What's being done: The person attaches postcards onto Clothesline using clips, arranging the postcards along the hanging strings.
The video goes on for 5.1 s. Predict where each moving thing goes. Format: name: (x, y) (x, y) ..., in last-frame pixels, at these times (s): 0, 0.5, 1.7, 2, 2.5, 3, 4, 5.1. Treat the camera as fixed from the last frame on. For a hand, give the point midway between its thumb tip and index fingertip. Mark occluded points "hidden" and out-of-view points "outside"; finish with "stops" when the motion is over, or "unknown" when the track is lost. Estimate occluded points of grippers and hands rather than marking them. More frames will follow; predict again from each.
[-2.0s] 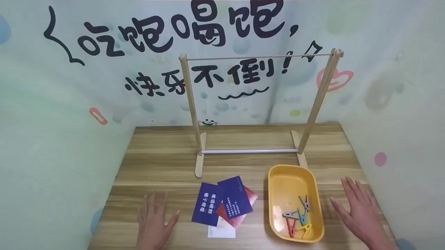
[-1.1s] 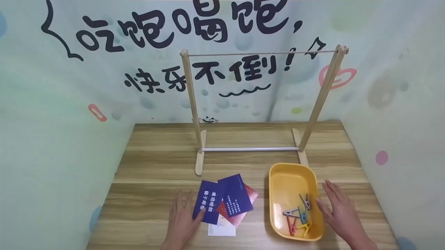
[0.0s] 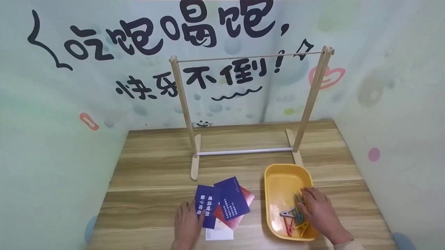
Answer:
blue postcard with large white characters: (206, 206) (206, 206) (204, 208) (204, 208) (205, 208) (200, 202) (192, 157) (187, 103)
gray clothespin: (300, 200) hidden hidden hidden hidden hidden (278, 129) (225, 77)
left hand: (198, 200) (200, 203) (196, 205) (196, 206) (196, 206) (192, 201) (184, 158) (179, 105)
right hand: (298, 191) (295, 189) (297, 194) (296, 196) (293, 196) (289, 180) (275, 124) (225, 73)

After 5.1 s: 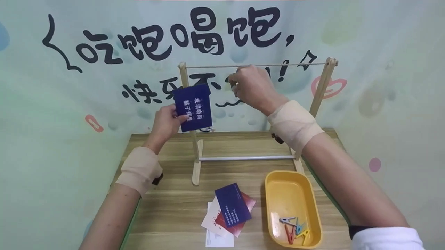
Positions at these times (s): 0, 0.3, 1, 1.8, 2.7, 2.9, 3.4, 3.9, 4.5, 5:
blue postcard with large white characters: (193, 108) (192, 98) (191, 95) (193, 96) stops
gray clothespin: (232, 83) (226, 73) (206, 60) (201, 67) stops
left hand: (185, 110) (184, 100) (183, 97) (186, 100) (186, 101) (186, 103) (203, 125) (216, 153) (224, 174) (229, 186)
right hand: (232, 80) (222, 62) (203, 49) (196, 52) (198, 63) (204, 72) (216, 108) (230, 139) (245, 159) (264, 173)

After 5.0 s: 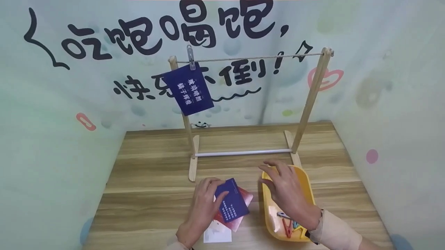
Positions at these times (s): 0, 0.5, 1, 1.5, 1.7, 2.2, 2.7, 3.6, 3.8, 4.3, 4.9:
blue postcard with small white text: (232, 200) (232, 200) (232, 200) (232, 200) (231, 200) (231, 200) (231, 202) (229, 201) (228, 200) (230, 197) (226, 189)
gray clothespin: (284, 215) (284, 215) (284, 215) (284, 215) (284, 215) (284, 215) (284, 215) (282, 208) (283, 207) (283, 206) (280, 204)
left hand: (225, 182) (225, 191) (219, 194) (217, 191) (217, 192) (219, 188) (220, 189) (218, 189) (216, 186) (218, 180) (215, 173)
right hand: (259, 168) (276, 179) (283, 191) (287, 197) (286, 200) (284, 209) (287, 210) (284, 204) (283, 202) (281, 200) (278, 197)

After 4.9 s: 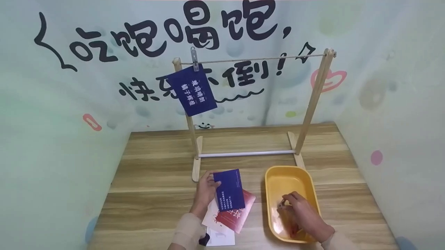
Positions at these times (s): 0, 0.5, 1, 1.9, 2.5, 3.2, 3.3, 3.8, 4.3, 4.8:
blue postcard with small white text: (229, 190) (229, 184) (229, 177) (224, 152) (221, 135) (218, 113) (216, 108) (215, 92) (213, 88) (213, 88)
gray clothespin: (282, 204) (281, 197) (274, 182) (261, 154) (256, 132) (242, 94) (243, 87) (235, 62) (229, 57) (223, 61)
left hand: (218, 173) (219, 167) (219, 160) (213, 135) (210, 117) (207, 96) (204, 91) (200, 76) (198, 73) (196, 74)
right hand: (281, 198) (282, 189) (273, 176) (260, 149) (254, 123) (242, 84) (241, 77) (233, 48) (231, 44) (221, 46)

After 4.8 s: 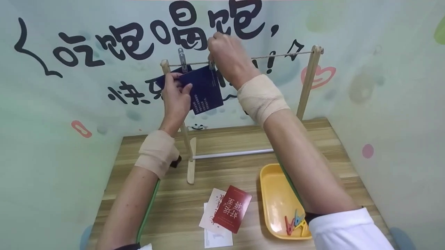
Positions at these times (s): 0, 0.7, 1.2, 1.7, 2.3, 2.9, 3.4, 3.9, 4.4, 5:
left hand: (185, 76) (187, 79) (188, 82) (187, 87) (206, 100) (208, 123) (219, 144) (225, 157) (217, 161) (221, 174)
right hand: (209, 47) (206, 53) (206, 43) (213, 51) (221, 79) (240, 118) (253, 137) (264, 157) (279, 165) (278, 179)

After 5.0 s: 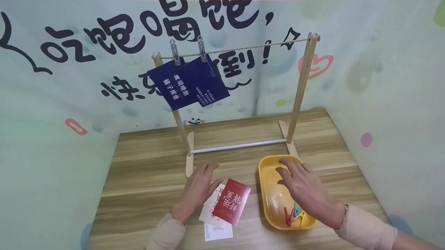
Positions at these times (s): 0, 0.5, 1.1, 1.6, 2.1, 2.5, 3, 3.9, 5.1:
red clothespin: (289, 217) (289, 217) (289, 217) (289, 217) hidden hidden hidden hidden (275, 208)
left hand: (219, 167) (224, 176) (229, 180) (226, 186) (223, 192) (221, 195) (221, 196) stops
right hand: (277, 170) (279, 176) (275, 180) (276, 190) (277, 203) (277, 203) (286, 202) (288, 206) (273, 209)

